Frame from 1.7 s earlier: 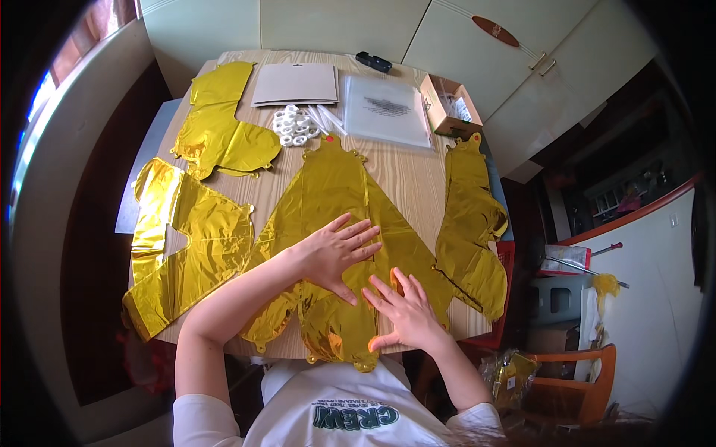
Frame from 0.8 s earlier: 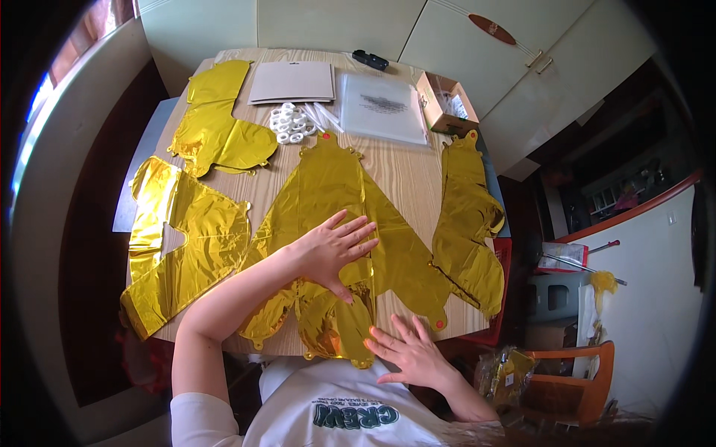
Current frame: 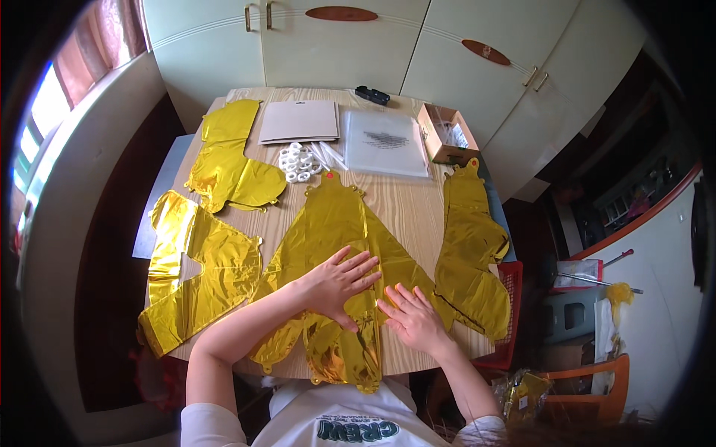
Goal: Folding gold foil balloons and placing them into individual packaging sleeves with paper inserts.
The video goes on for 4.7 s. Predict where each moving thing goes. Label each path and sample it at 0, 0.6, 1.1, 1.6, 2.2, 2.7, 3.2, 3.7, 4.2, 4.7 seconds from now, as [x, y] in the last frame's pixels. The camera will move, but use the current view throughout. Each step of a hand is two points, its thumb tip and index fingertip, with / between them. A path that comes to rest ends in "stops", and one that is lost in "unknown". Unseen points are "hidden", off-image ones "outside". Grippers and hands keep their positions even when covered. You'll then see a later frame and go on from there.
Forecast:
right hand: [387, 322]/[380, 301] [418, 320]/[430, 303] [430, 335]/[449, 333] [362, 350]/[373, 347] [368, 339]/[368, 321] [390, 330]/[380, 319] [390, 333]/[381, 325] stops

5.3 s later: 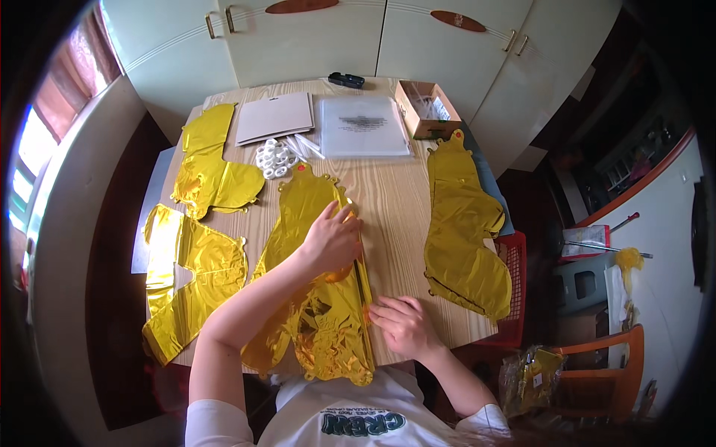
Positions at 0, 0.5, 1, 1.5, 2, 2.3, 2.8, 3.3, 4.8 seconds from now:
left hand: [361, 249]/[351, 236] [364, 256]/[355, 210] [360, 288]/[353, 232] unknown

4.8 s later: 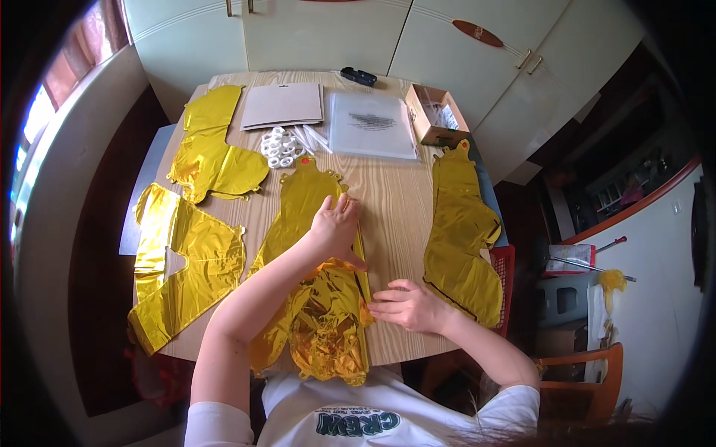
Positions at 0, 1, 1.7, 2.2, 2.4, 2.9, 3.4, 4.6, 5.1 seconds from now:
gold foil balloon: [318, 270] [321, 268] [314, 264] [325, 266] [331, 263] [337, 262] [338, 261] stops
left hand: [360, 270]/[351, 207] [356, 216]/[343, 174] [284, 292]/[272, 239] unknown
right hand: [389, 315]/[374, 312] [387, 322]/[376, 321] [363, 276]/[364, 247] [359, 281]/[368, 247] [359, 283]/[371, 247] [360, 285]/[371, 248] [364, 292]/[371, 259] [386, 378]/[383, 373] [386, 282]/[390, 252]

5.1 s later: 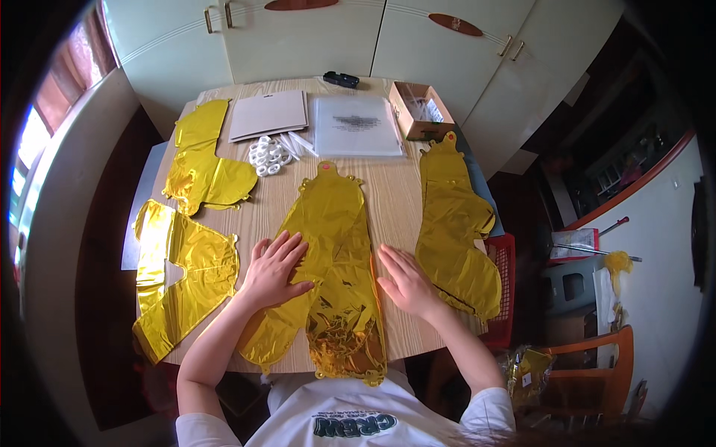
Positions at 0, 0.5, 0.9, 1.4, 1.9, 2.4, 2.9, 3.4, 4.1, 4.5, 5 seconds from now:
left hand: [310, 286]/[303, 242] [312, 286]/[304, 243] [313, 283]/[305, 242] [263, 298]/[242, 267] [259, 340]/[237, 334] [253, 332]/[239, 327] [263, 331]/[253, 335] [364, 333]/[352, 330] [311, 273]/[307, 241] [317, 278]/[313, 240] [320, 308]/[318, 258]
right hand: [379, 280]/[381, 250] [359, 282]/[365, 243] [355, 284]/[361, 243] [330, 291]/[323, 256] [314, 301]/[301, 274] [314, 303]/[304, 283] [319, 320]/[316, 316] [326, 291]/[331, 276] [352, 293]/[349, 294] stops

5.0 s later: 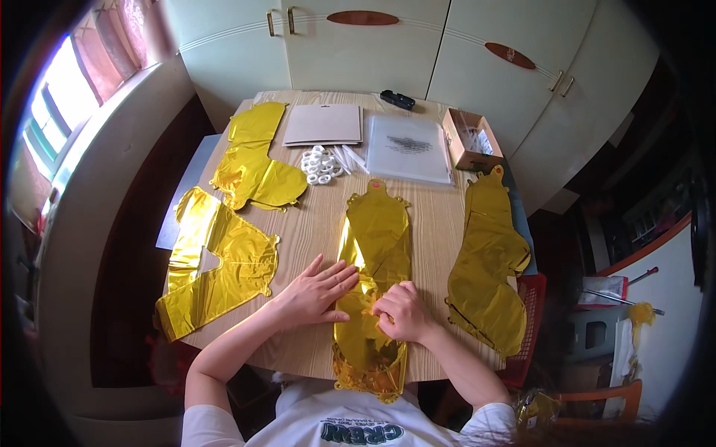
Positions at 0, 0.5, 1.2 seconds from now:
left hand: [349, 320]/[357, 272] [345, 313]/[355, 274] [342, 333]/[358, 273]

